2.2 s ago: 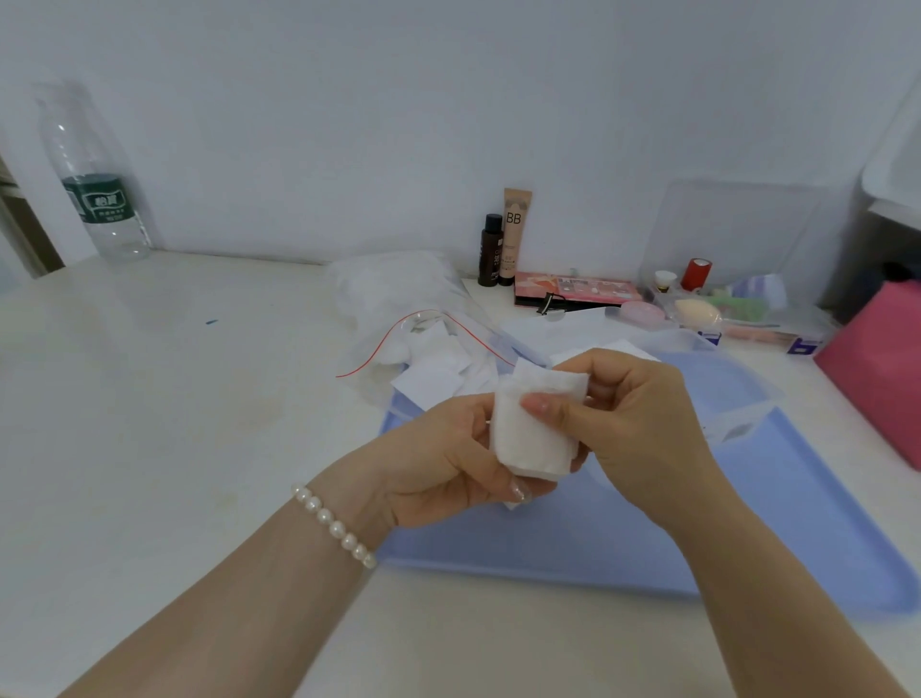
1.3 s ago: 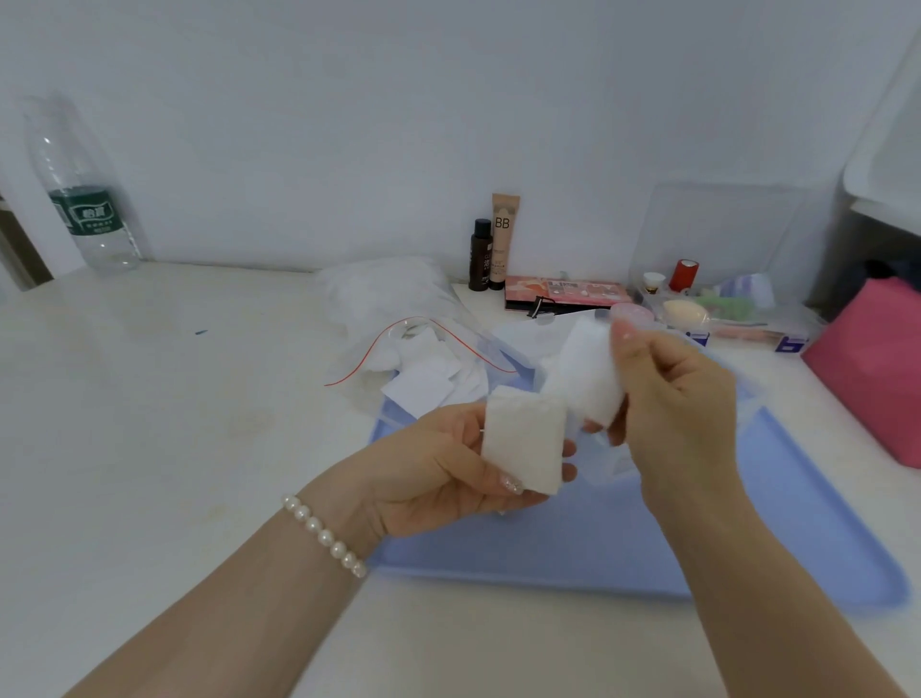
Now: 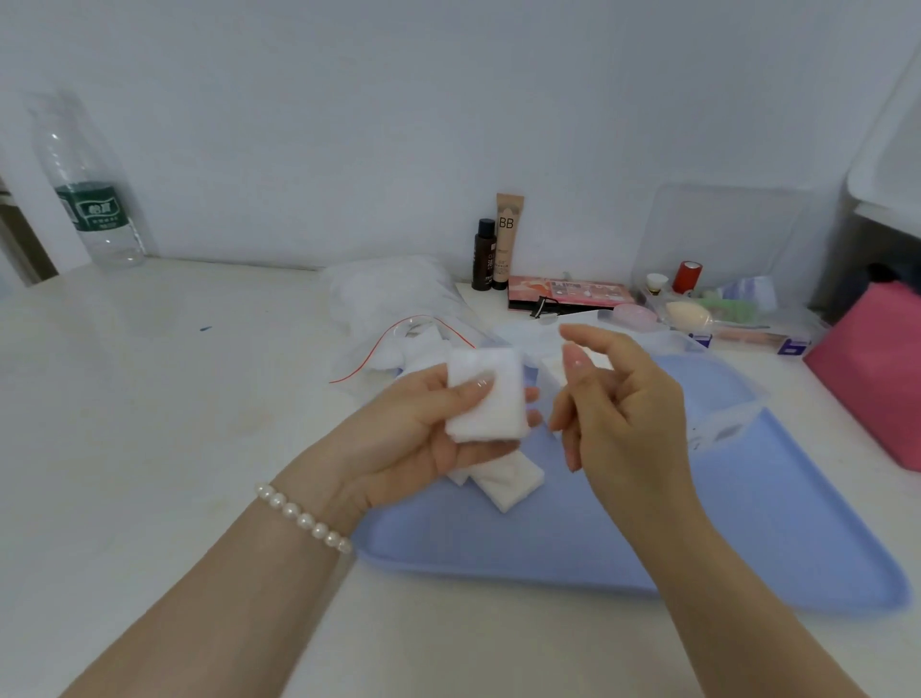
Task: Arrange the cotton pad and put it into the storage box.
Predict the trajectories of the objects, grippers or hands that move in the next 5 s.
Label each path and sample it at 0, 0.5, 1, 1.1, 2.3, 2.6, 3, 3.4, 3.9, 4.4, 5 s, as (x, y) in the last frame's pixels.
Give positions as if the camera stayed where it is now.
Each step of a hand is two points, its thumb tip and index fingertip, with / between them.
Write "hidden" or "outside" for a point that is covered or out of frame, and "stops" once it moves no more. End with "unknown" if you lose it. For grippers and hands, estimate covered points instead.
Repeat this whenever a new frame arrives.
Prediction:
stack of white cotton pads: (486, 394) (438, 366) (459, 383) (464, 389) (480, 388) (481, 381) (486, 400) (497, 399) (462, 383) (455, 384) (505, 415)
white cotton pad: (460, 469) (459, 449) (532, 427) (535, 398) (504, 392) (540, 363) (499, 396) (497, 397) hidden hidden hidden
thick white cotton pad: (508, 479) (508, 479) (508, 479) (508, 479) (508, 479) (508, 479) (508, 479) (508, 479) (508, 479) (501, 506) (505, 410)
left hand: (500, 380)/(524, 377) (446, 329)/(468, 339) (468, 351)/(486, 353) (475, 358)/(492, 361) (467, 341)/(516, 352) (464, 340)/(498, 343) (508, 381)/(535, 373) (456, 332)/(539, 367) (475, 339)/(498, 356) (472, 344)/(480, 350) (496, 364)/(530, 377)
right hand: (566, 348)/(550, 334) (483, 439)/(480, 411) (541, 428)/(544, 419) (546, 437)/(561, 387) (520, 398)/(523, 394) (553, 369)/(566, 350) (496, 396)/(508, 394) (493, 398)/(508, 402) (512, 407)/(512, 398) (505, 481)/(485, 445) (507, 389)/(538, 385)

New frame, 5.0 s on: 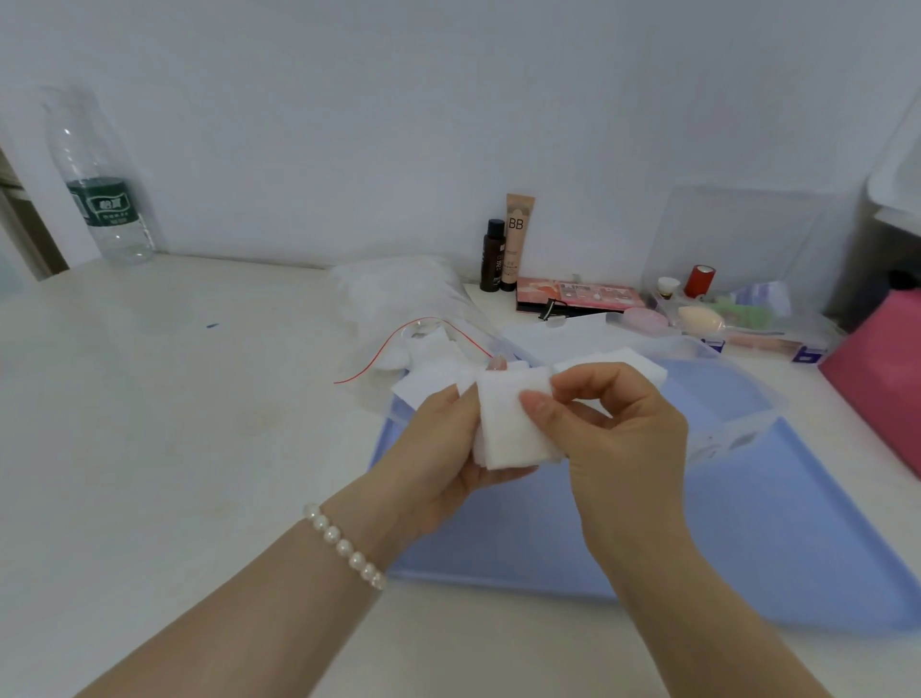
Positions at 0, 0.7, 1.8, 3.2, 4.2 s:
stack of white cotton pads: (514, 420) (516, 428) (692, 353) hidden hidden
loose bunch of white cotton pads: (436, 370) (436, 370) (436, 370) hidden (433, 389)
left hand: (505, 367)/(539, 381) (563, 407)/(552, 402) (649, 416)/(626, 344) (563, 353)/(525, 370) (406, 351)/(450, 322)
right hand: (517, 393)/(549, 390) (520, 402)/(543, 412) (687, 350)/(711, 318) (668, 258)/(675, 302) (445, 384)/(430, 364)

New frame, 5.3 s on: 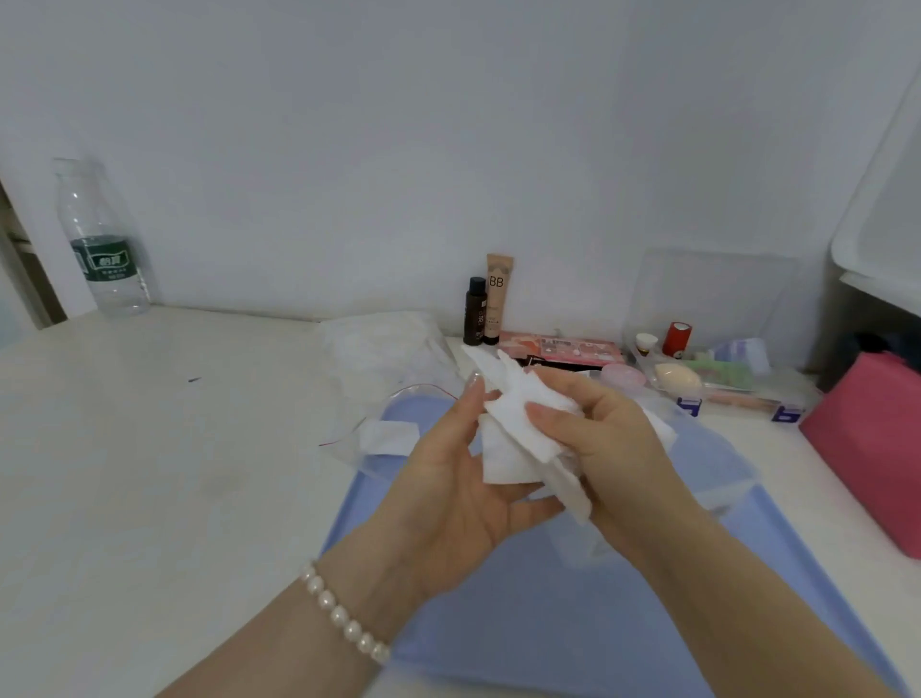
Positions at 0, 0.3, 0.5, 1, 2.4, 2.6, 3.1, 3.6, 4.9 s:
loose bunch of white cotton pads: (527, 429) (504, 440) (515, 448) (526, 475) (510, 450) (511, 454) (505, 433) (498, 444) (528, 457)
left hand: (491, 380)/(556, 397) (519, 417)/(548, 407) (533, 458)/(566, 414) (547, 490)/(577, 461) (413, 378)/(536, 405) (413, 371)/(543, 409) (482, 406)/(547, 414) (469, 406)/(543, 417) (522, 435)/(564, 407)
right hand: (522, 407)/(516, 372) (512, 406)/(489, 408) (530, 414)/(534, 358) (536, 394)/(524, 402) (485, 447)/(498, 447) (483, 453)/(494, 452) (481, 446)/(506, 419) (473, 457)/(501, 454) (511, 412)/(544, 401)

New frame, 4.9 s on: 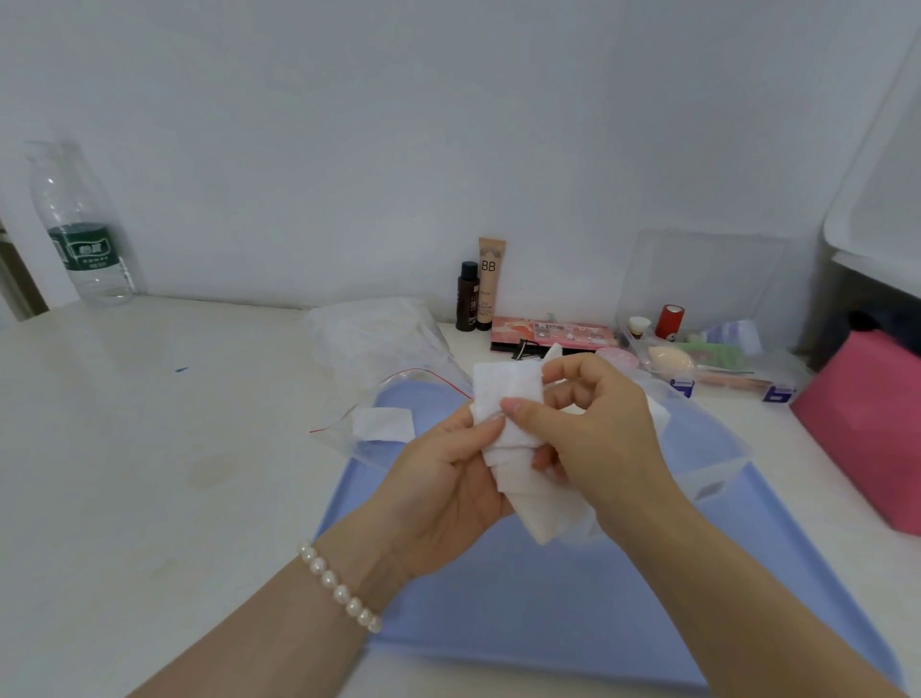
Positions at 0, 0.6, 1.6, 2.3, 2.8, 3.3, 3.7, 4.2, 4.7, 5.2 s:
loose bunch of white cotton pads: (521, 439) (521, 421) (490, 393) (489, 395) (480, 396) (479, 435) (495, 425) (521, 417) (499, 426) (495, 433)
white cotton pad: hidden hidden hidden hidden hidden hidden hidden (546, 527) (513, 513) (483, 534)
white cotton pad: hidden hidden hidden hidden hidden hidden hidden (580, 571) (528, 547) (519, 559)
left hand: (515, 418)/(557, 389) (486, 393)/(542, 391) (465, 392)/(514, 382) (474, 397)/(519, 384) (396, 358)/(495, 365) (459, 380)/(507, 378) (440, 390)/(488, 379) (539, 464)/(570, 422) (493, 419)/(531, 411) (446, 380)/(524, 405)
right hand: (503, 394)/(536, 383) (535, 371)/(531, 365) (493, 394)/(480, 412) (483, 403)/(490, 401) (474, 413)/(496, 415) (478, 442)/(494, 397) (509, 435)/(516, 407) (519, 390)/(516, 376) (497, 413)/(501, 418) (493, 422)/(503, 418)

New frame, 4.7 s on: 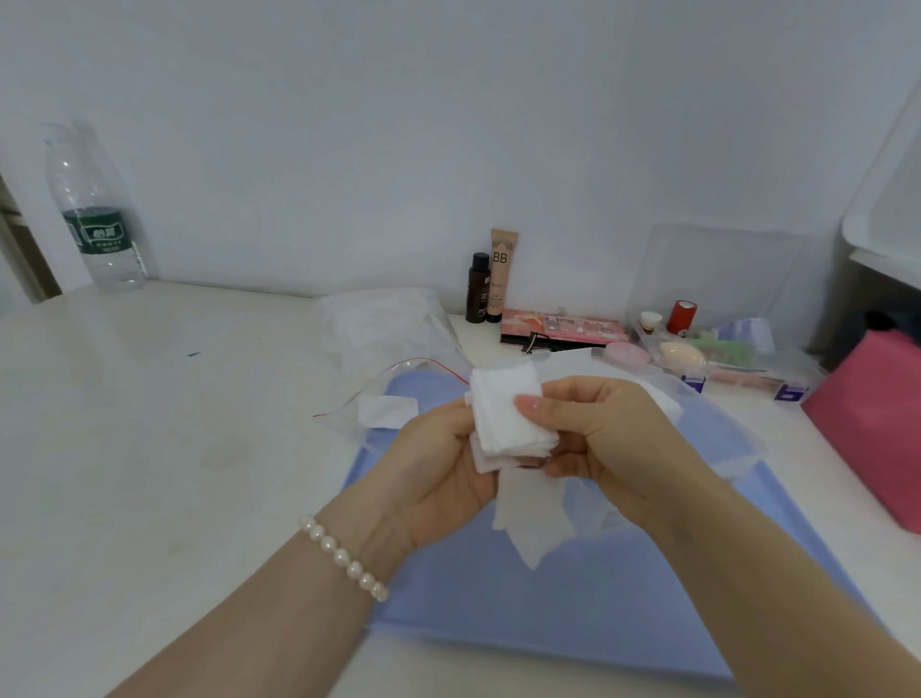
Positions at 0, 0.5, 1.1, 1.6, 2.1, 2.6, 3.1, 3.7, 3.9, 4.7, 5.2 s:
loose bunch of white cotton pads: (512, 416) (508, 422) (505, 420) (501, 419) (509, 383) (510, 385) (499, 373) (475, 387) (453, 367) (480, 401) (503, 420)
white cotton pad: (527, 501) (497, 521) (497, 521) (497, 521) (497, 521) (497, 521) (497, 521) (497, 521) (488, 519) (513, 379) (505, 418)
white cotton pad: (540, 535) (526, 548) stops
left hand: (507, 409)/(543, 402) (460, 369)/(538, 396) (496, 381)/(535, 355) (503, 410)/(536, 392) (488, 392)/(520, 370) (514, 380)/(537, 380) (505, 387)/(523, 357) (479, 373)/(487, 350) (450, 349)/(452, 337) (495, 395)/(505, 374) (482, 366)/(526, 399)
right hand: (511, 402)/(515, 408) (507, 411)/(517, 408) (496, 420)/(521, 388) (502, 423)/(522, 400) (508, 382)/(507, 389) (504, 393)/(518, 396) (505, 376)/(508, 373) (501, 386)/(518, 384) (518, 487)/(499, 475) (508, 384)/(490, 417) (490, 418)/(495, 452)

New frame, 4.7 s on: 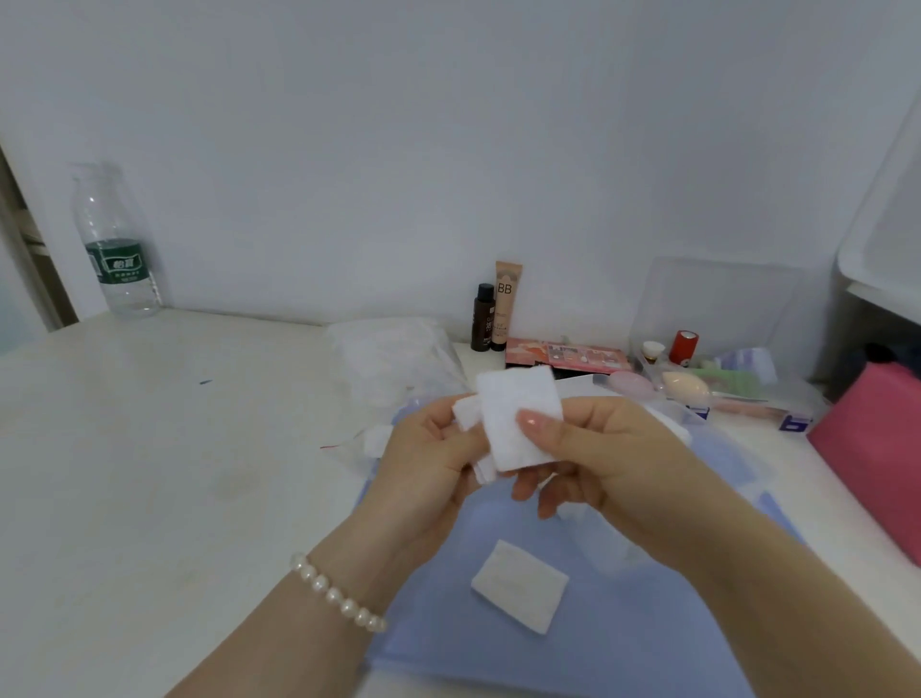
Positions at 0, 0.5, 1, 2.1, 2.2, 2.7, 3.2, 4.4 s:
loose bunch of white cotton pads: (486, 433) (510, 453) (511, 450) (521, 456) (528, 462) (533, 473) (544, 497) (758, 431)
white cotton pad: (521, 417) (512, 452) hidden hidden hidden hidden hidden hidden
white cotton pad: (520, 586) (520, 586) (520, 586) (542, 459) (540, 464) hidden hidden hidden
left hand: (502, 428)/(511, 406) (489, 399)/(532, 432) (518, 429)/(537, 435) (548, 515)/(560, 450) (544, 518)/(560, 453) (556, 496)/(578, 463) (558, 555)/(547, 471) (696, 465)/(699, 442)
right hand: (515, 419)/(497, 451) (497, 451)/(502, 486) (501, 440)/(502, 479) (533, 460)/(538, 423) (531, 464)/(533, 427) (529, 469)/(530, 439) (524, 494)/(533, 461) (757, 413)/(794, 415)

